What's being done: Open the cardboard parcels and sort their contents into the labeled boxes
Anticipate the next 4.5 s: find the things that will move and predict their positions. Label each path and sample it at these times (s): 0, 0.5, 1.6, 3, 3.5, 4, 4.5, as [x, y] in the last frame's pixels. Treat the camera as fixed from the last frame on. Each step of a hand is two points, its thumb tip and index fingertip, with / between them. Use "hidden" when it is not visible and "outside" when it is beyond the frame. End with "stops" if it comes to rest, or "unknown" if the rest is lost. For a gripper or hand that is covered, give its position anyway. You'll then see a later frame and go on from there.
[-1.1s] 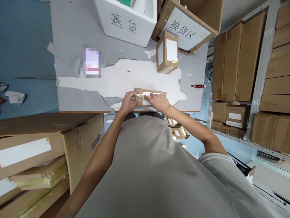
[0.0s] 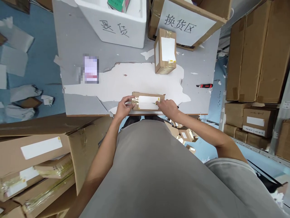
taped cardboard parcel with white labels: [148, 102] [150, 103] [149, 102] [147, 102] [140, 102] [140, 94] [141, 99]
black and yellow utility knife: [159, 104] [167, 104] [169, 105] [176, 106] [161, 105] [155, 94] [157, 98]
left hand: [135, 104]/[134, 98] [141, 101]/[136, 96] [142, 101]/[135, 96] [138, 100]/[132, 95] [124, 100]/[120, 96] [129, 100]/[128, 89] [131, 95]/[131, 92]
right hand: [164, 105]/[159, 104] [171, 105]/[166, 105] [174, 106]/[166, 103] [179, 108]/[175, 106] [155, 101]/[160, 107] [152, 95]/[153, 98] [154, 100]/[157, 95]

